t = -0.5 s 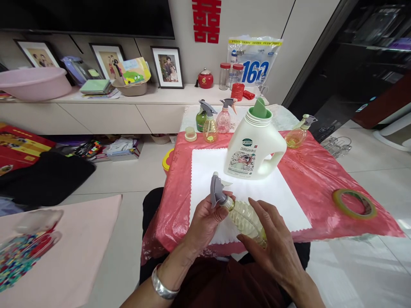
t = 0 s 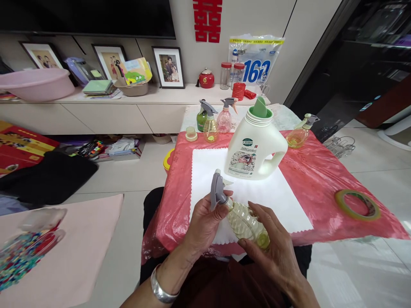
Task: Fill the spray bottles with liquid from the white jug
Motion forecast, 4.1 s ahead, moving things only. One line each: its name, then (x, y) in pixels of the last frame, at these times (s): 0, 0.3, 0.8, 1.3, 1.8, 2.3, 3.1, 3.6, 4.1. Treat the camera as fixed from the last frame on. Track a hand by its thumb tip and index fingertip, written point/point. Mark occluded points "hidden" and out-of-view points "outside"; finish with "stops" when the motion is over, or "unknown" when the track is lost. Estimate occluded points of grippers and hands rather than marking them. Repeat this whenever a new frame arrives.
ribbed clear yellow bottle: (246, 224) (245, 227) (241, 228) (239, 233) (236, 236) (235, 236) (238, 230) (236, 235) (236, 235)
right hand: (243, 235)/(249, 205) (244, 235)/(248, 205) (241, 235)/(244, 206) (239, 238)/(239, 208) (242, 242)/(234, 210) (242, 242)/(236, 209) (236, 239)/(241, 207) (242, 240)/(236, 209) (240, 241)/(235, 210)

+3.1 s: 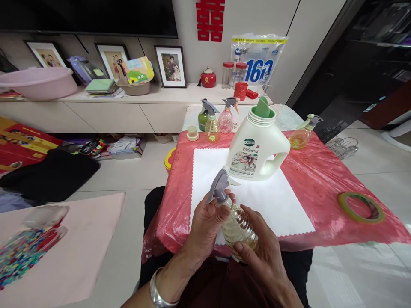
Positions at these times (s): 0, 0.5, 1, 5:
ribbed clear yellow bottle: (238, 231) (237, 236) (236, 235) (229, 133)
gray spray head with pale trigger and tube: (220, 186) (225, 188) (223, 194) (234, 114)
left hand: (231, 206)/(229, 194) (227, 207)/(231, 200) (229, 207)/(226, 195) (210, 174)/(211, 167)
right hand: (237, 240)/(242, 208) (243, 241)/(237, 210) (241, 243)/(237, 210) (301, 131)/(305, 133)

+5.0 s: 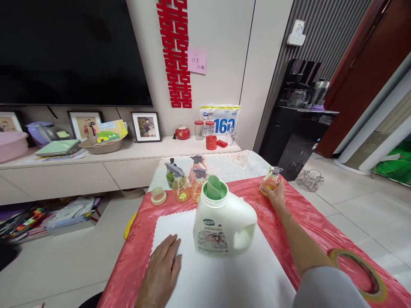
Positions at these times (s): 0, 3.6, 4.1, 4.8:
round clear yellow bottle: (269, 184) hidden hidden (291, 238)
gray spray head with pale collar and tube: (276, 171) hidden outside (136, 302)

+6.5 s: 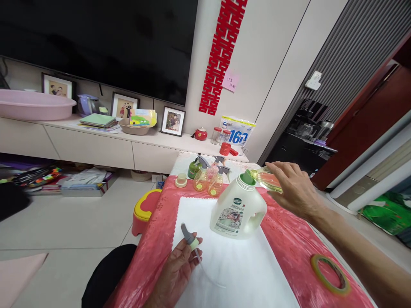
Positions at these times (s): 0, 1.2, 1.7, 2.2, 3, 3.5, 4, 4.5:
round clear yellow bottle: (270, 181) (269, 179) (269, 177) (269, 174) (271, 166) (273, 161) (291, 183) (257, 284)
right hand: (277, 186)/(267, 166) (274, 183)/(265, 165) (278, 181)/(265, 165) (282, 179)/(265, 163) (281, 166)/(266, 157) (274, 166)/(261, 159) (280, 193)/(286, 168) (258, 293)/(256, 261)

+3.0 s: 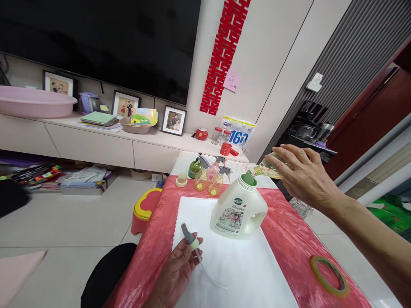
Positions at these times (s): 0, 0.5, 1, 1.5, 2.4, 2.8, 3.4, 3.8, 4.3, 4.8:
round clear yellow bottle: (273, 167) (275, 162) (293, 184) (257, 285) (234, 303) outside outside outside outside outside
gray spray head with pale collar and tube: (189, 236) (190, 236) (189, 236) (187, 233) (206, 262) (205, 264) (207, 261) (210, 265) stops
left hand: (192, 245)/(195, 235) (192, 244)/(195, 235) (192, 246)/(194, 235) (190, 238)/(191, 232) (214, 279)/(211, 257) (213, 282)/(211, 259) (218, 281)/(217, 260) (219, 284)/(218, 265) (218, 285)/(219, 266) (219, 287)/(221, 269)
right hand: (282, 167)/(268, 158) (275, 166)/(263, 160) (282, 194)/(288, 169) (258, 294)/(256, 262) outside/(237, 272) outside/(238, 277) outside/(236, 278) outside/(237, 280) outside/(240, 282) outside/(233, 283)

